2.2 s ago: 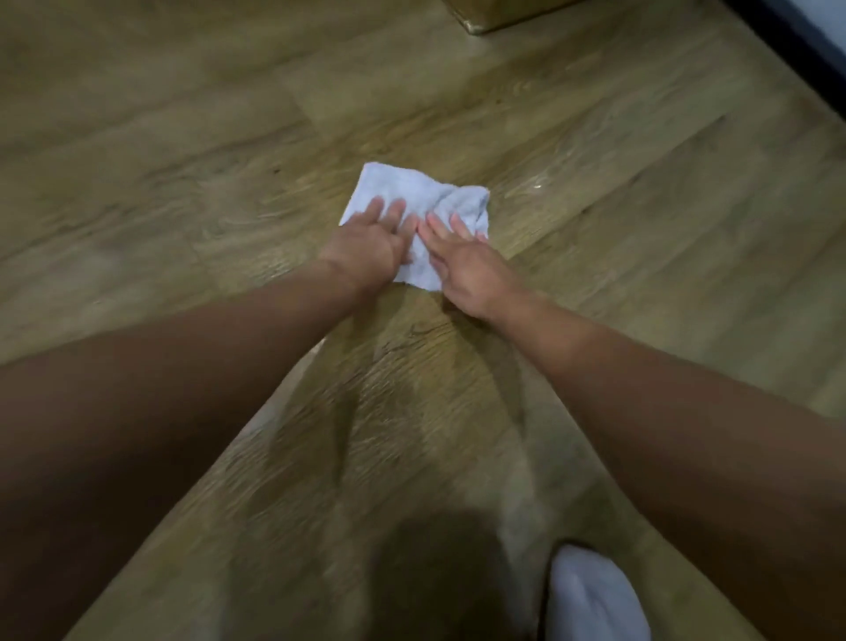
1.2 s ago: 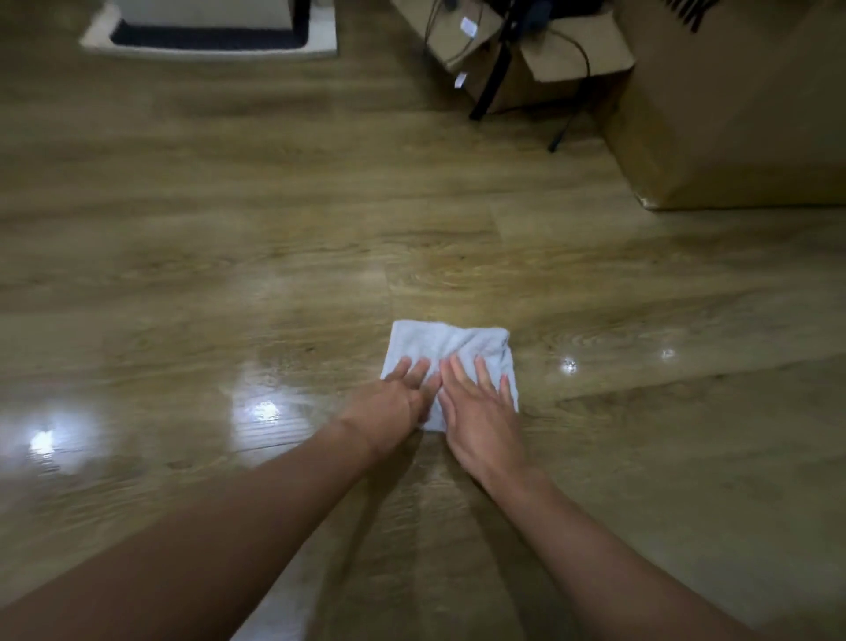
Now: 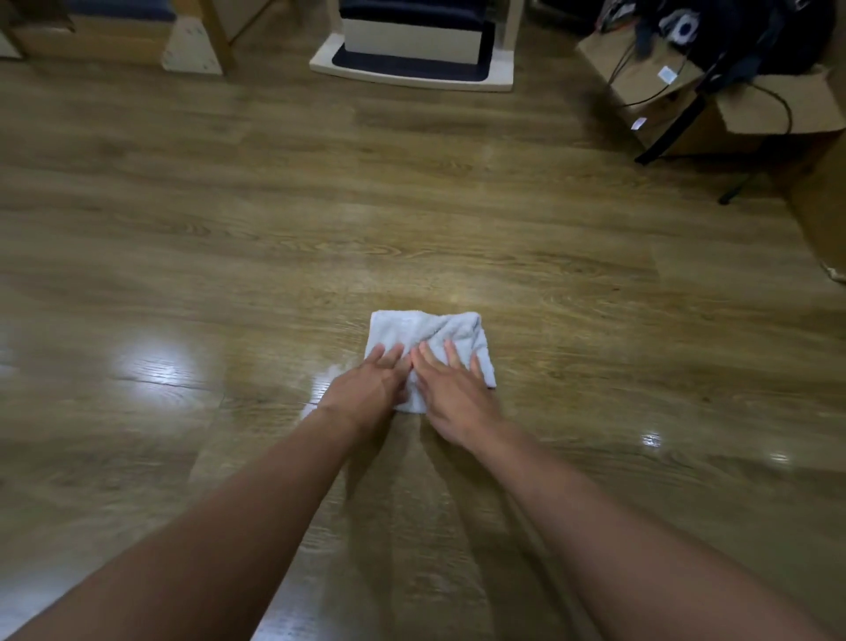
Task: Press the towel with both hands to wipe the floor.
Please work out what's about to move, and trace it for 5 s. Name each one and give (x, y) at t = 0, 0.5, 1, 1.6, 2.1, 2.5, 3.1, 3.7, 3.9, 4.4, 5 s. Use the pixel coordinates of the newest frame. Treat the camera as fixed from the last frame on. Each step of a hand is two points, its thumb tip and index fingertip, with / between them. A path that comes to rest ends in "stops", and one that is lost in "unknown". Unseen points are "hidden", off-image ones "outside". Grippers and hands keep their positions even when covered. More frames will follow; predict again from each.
white towel: (428, 354) (362, 375) (365, 415) (343, 456) (343, 432) (345, 531) (338, 564) (393, 600) (414, 573) (503, 624) outside
left hand: (403, 381)/(410, 341) (342, 401)/(344, 366) (347, 444)/(352, 403) (314, 518)/(296, 501) (328, 491)/(312, 420) (306, 564)/(297, 488) (317, 622)/(298, 542) outside/(349, 582) (369, 589)/(374, 527) outside/(471, 577) outside/(560, 599)
right hand: (422, 382)/(416, 343) (357, 408)/(347, 361) (360, 458)/(346, 410) (328, 481)/(330, 433) (329, 458)/(325, 411) (314, 557)/(318, 495) (316, 616)/(309, 547) outside/(377, 579) (400, 595)/(398, 528) outside/(488, 586) outside/(582, 631)

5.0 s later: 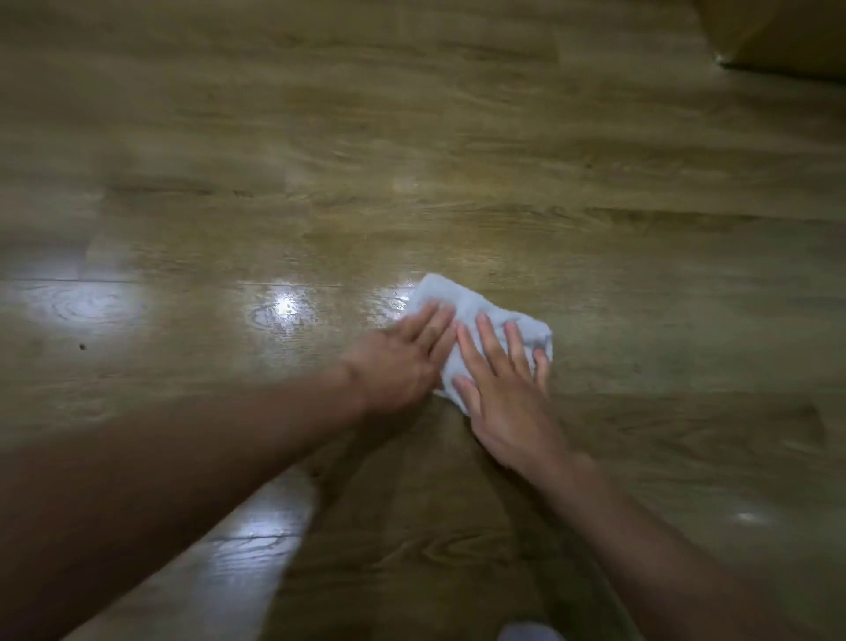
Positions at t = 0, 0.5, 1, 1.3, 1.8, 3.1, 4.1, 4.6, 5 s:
white towel: (473, 341) (485, 369) (482, 320) (524, 396) (571, 427) (679, 473) (723, 439) (665, 438) (581, 544)
left hand: (435, 350)/(448, 306) (447, 371)/(463, 327) (449, 334)/(461, 285) (496, 401)/(510, 350) (537, 438)/(562, 394) (643, 483)/(682, 442) (698, 480)/(724, 432) (613, 458)/(653, 417) (528, 575)/(573, 531)
right hand: (462, 375)/(467, 327) (477, 408)/(480, 357) (480, 362)/(479, 315) (524, 429)/(525, 379) (570, 474)/(571, 422) (689, 513)/(689, 461) (722, 491)/(724, 445) (658, 467)/(662, 419) (572, 594)/(574, 528)

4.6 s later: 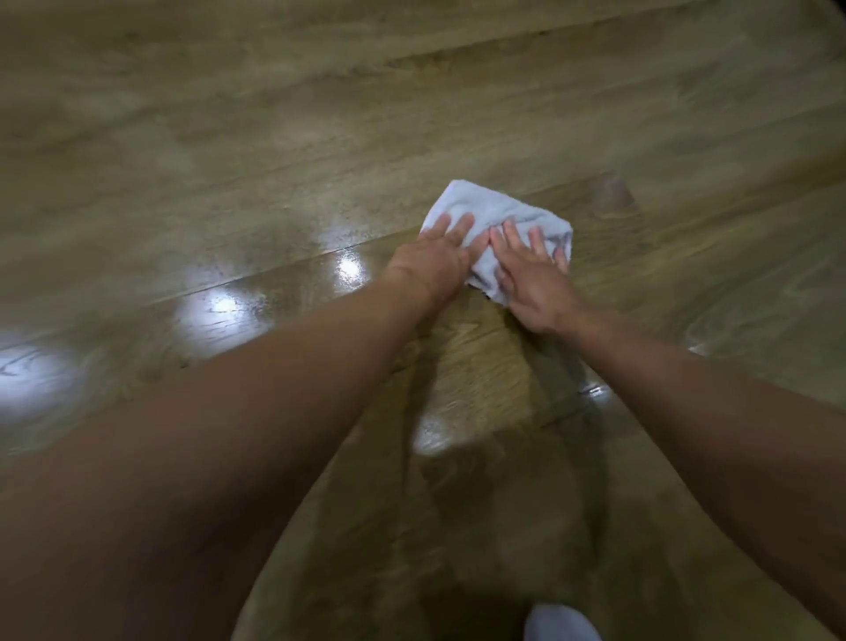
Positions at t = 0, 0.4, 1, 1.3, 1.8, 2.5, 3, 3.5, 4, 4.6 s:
white towel: (497, 241) (436, 340) (315, 389) (234, 327) (130, 415) (105, 454) (90, 549) outside outside outside
left hand: (458, 272)/(482, 226) (398, 379)/(427, 332) (272, 455)/(284, 409) (192, 388)/(203, 332) (93, 498)/(87, 429) (101, 524)/(78, 473) (82, 638)/(51, 576) outside outside outside
right hand: (500, 269)/(497, 230) (438, 381)/(432, 333) (331, 428)/(308, 381) (248, 368)/(224, 318) (147, 449)/(113, 410) (125, 491)/(94, 451) (125, 579)/(77, 555) outside outside outside

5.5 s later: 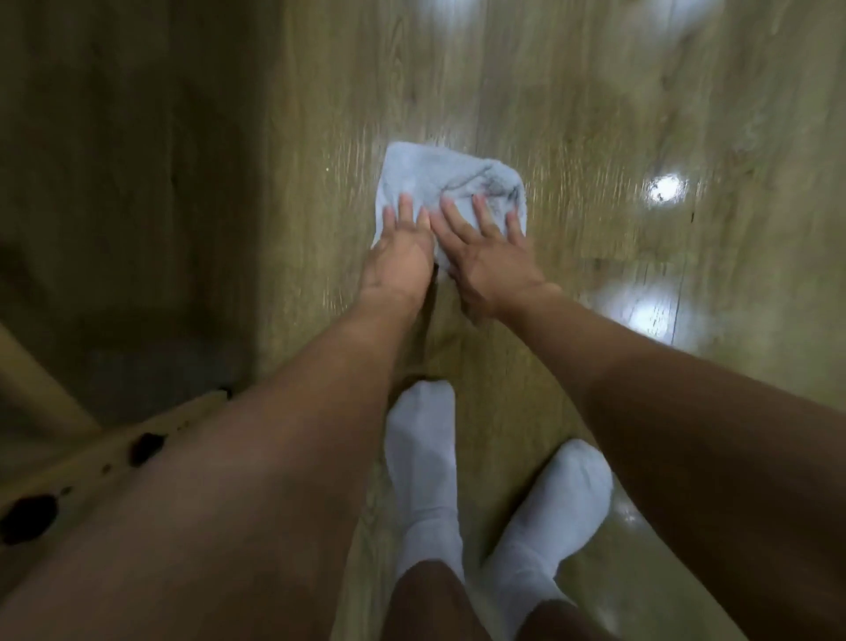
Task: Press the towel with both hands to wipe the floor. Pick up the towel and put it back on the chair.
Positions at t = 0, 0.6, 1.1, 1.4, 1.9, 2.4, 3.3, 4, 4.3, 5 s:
white towel: (449, 205) (427, 150) (360, 241) (331, 181) (377, 253) (426, 329) (560, 338) (641, 388) (654, 460) (755, 434)
left hand: (410, 245)/(411, 201) (394, 182)/(393, 139) (318, 273)/(326, 230) (305, 213)/(302, 177) (346, 287)/(347, 244) (389, 349)/(402, 315) (525, 356)/(545, 327) (605, 406)/(634, 376) (617, 477)/(654, 461) (720, 444)/(754, 426)
right hand: (454, 265)/(437, 210) (421, 196)/(411, 140) (355, 293)/(347, 243) (333, 227)/(317, 183) (380, 290)/(364, 257) (427, 366)/(416, 330) (547, 377)/(548, 341) (624, 426)/(642, 388) (631, 505)/(651, 473) (741, 469)/(744, 449)

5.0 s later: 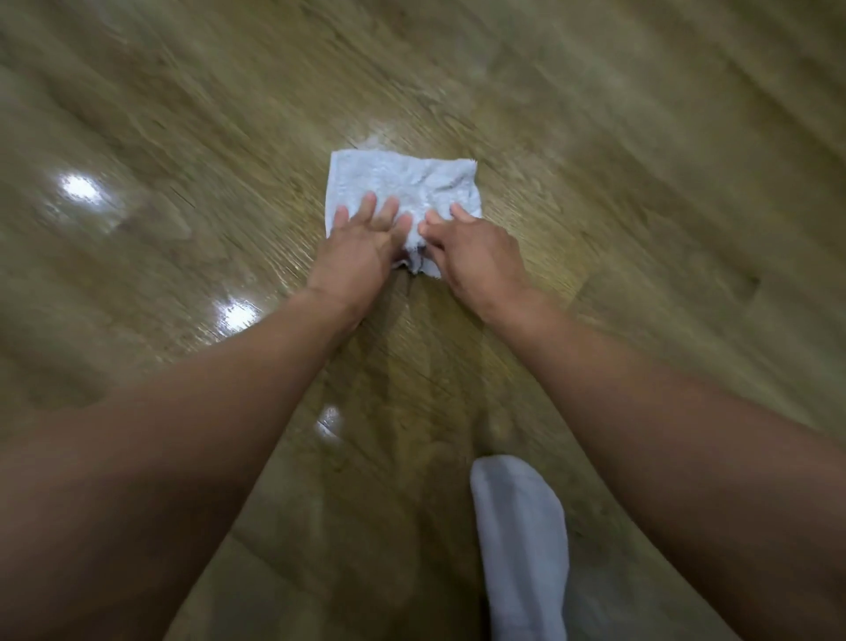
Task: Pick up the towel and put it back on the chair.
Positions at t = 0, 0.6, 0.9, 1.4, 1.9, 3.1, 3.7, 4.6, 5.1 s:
white towel: (402, 207) (523, 96) hidden hidden hidden hidden hidden hidden hidden
left hand: (396, 241)/(401, 204) outside/(467, 36) unknown
right hand: (427, 239)/(421, 226) outside/(574, 32) unknown

